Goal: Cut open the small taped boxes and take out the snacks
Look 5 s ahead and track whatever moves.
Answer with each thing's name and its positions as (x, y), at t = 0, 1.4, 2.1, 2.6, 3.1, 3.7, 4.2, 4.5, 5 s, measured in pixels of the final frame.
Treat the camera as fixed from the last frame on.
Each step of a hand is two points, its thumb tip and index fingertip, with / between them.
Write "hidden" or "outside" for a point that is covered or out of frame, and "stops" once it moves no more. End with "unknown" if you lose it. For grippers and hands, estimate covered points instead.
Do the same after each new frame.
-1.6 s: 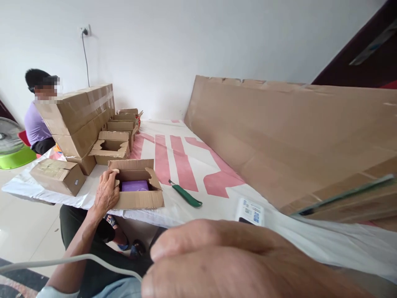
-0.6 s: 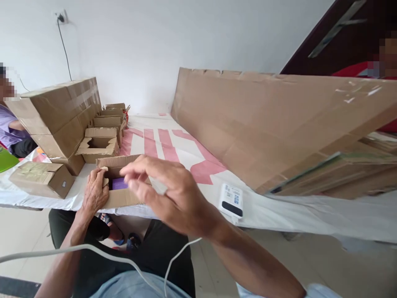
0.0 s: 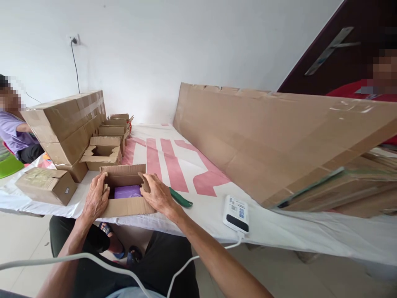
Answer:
left hand: (106, 188)/(108, 174) (111, 190)/(110, 178) (111, 191)/(110, 176) (112, 193)/(111, 177) (115, 194)/(112, 177) stops
right hand: (143, 188)/(139, 177) (169, 195)/(171, 192) (175, 197)/(173, 191) (177, 197)/(175, 191) (176, 198)/(175, 192) (176, 199)/(174, 194) stops

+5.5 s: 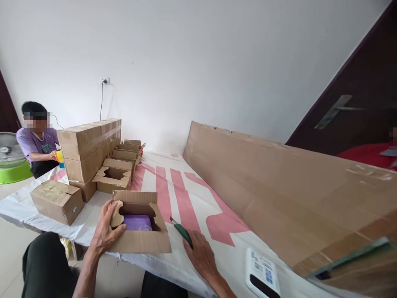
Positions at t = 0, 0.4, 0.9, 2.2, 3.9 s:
small open cardboard box: (138, 223) (126, 217) (120, 239) (118, 237) (149, 230)
purple packet: (137, 223) (137, 223) (137, 223) (136, 220) (158, 188)
left hand: (122, 223)/(119, 203) (122, 226)/(120, 204) (122, 227)/(119, 205) (117, 222)/(112, 199) (143, 226)/(145, 204)
right hand: (186, 237)/(182, 231) (186, 239)/(183, 231) (187, 239)/(184, 233) (147, 224)/(149, 223) (171, 185)/(171, 182)

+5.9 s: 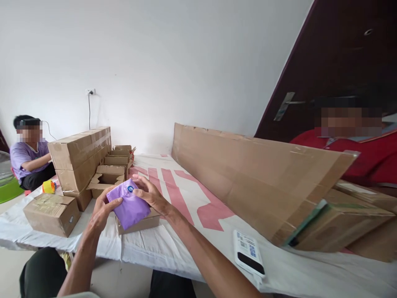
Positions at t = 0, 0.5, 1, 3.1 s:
small open cardboard box: (140, 219) (140, 219) (140, 219) (143, 206)
purple packet: (128, 204) (127, 187) (130, 185) (95, 176)
left hand: (121, 197)/(118, 187) (119, 194)/(115, 192) (123, 191)/(118, 186) (92, 186)/(86, 173)

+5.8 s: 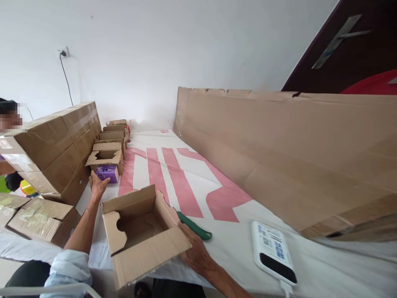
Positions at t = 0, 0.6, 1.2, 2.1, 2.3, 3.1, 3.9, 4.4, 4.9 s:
small open cardboard box: (143, 232) (136, 227) (109, 207) (96, 184) (94, 186) (80, 204) stops
purple packet: (107, 174) (104, 184) hidden hidden hidden hidden hidden hidden hidden
green utility knife: (194, 226) (194, 226) (194, 226) (194, 226) (194, 226) (194, 226) (184, 225) (153, 226) (155, 226)
small taped cardboard box: (43, 222) (43, 222) (43, 222) (43, 222) (43, 222) (48, 228) (84, 242) (110, 250) (126, 246)
left hand: (109, 178)/(95, 169) (145, 242)/(141, 220) (101, 210)/(105, 203) (87, 190)/(91, 186) (86, 191)/(92, 185) (47, 219)/(47, 212) (53, 231)/(54, 220) (77, 245)/(80, 234) (91, 244)/(92, 237)
right hand: (176, 244)/(169, 229) (168, 233)/(164, 226) (168, 231)/(163, 222) (169, 233)/(164, 224) (168, 234)/(163, 224) (181, 227)/(176, 216) (188, 226)/(186, 223) (157, 229)/(153, 228) (156, 228)/(153, 221)

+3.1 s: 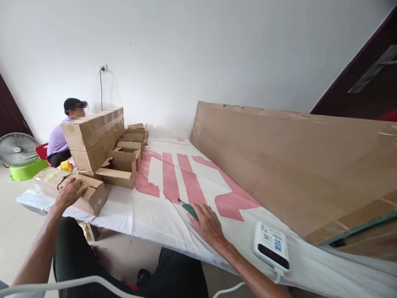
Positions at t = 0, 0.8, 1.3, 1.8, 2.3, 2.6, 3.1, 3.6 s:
green utility knife: (190, 210) (193, 213) (167, 200) (170, 198) (173, 198) (174, 200) (174, 193) (141, 200)
small taped cardboard box: (84, 193) (109, 208) (131, 213) (144, 212) (147, 211) stops
left hand: (85, 185)/(84, 182) (90, 193)/(89, 187) (109, 202)/(109, 199) (119, 203)/(119, 202) (127, 200)/(128, 197) (128, 204)/(129, 200) (128, 212)/(131, 203) (127, 212)/(131, 204)
right hand: (190, 214)/(187, 205) (196, 215)/(195, 213) (170, 204)/(166, 207) (170, 201)/(167, 201) (173, 201)/(170, 200) (174, 204)/(170, 200) (176, 198)/(172, 194) (150, 202)/(145, 202)

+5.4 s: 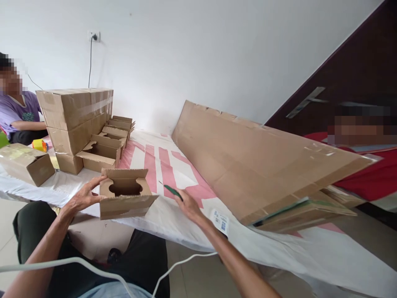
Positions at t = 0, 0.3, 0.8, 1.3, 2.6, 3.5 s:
green utility knife: (173, 192) (171, 198) (182, 203) (182, 203) (182, 203) hidden
white printed snack packet: hidden (129, 198) (129, 198) (129, 198) (129, 198) (123, 192)
left hand: (107, 197)/(108, 177) (108, 206)/(108, 173) (113, 198)/(108, 172) (94, 184)/(97, 170) (113, 217)/(107, 201) (115, 205)/(108, 187)
right hand: (176, 194)/(172, 189) (174, 204)/(172, 200) (136, 192)/(141, 175) (158, 186)/(157, 175) (130, 207)/(129, 200) (128, 191)/(133, 195)

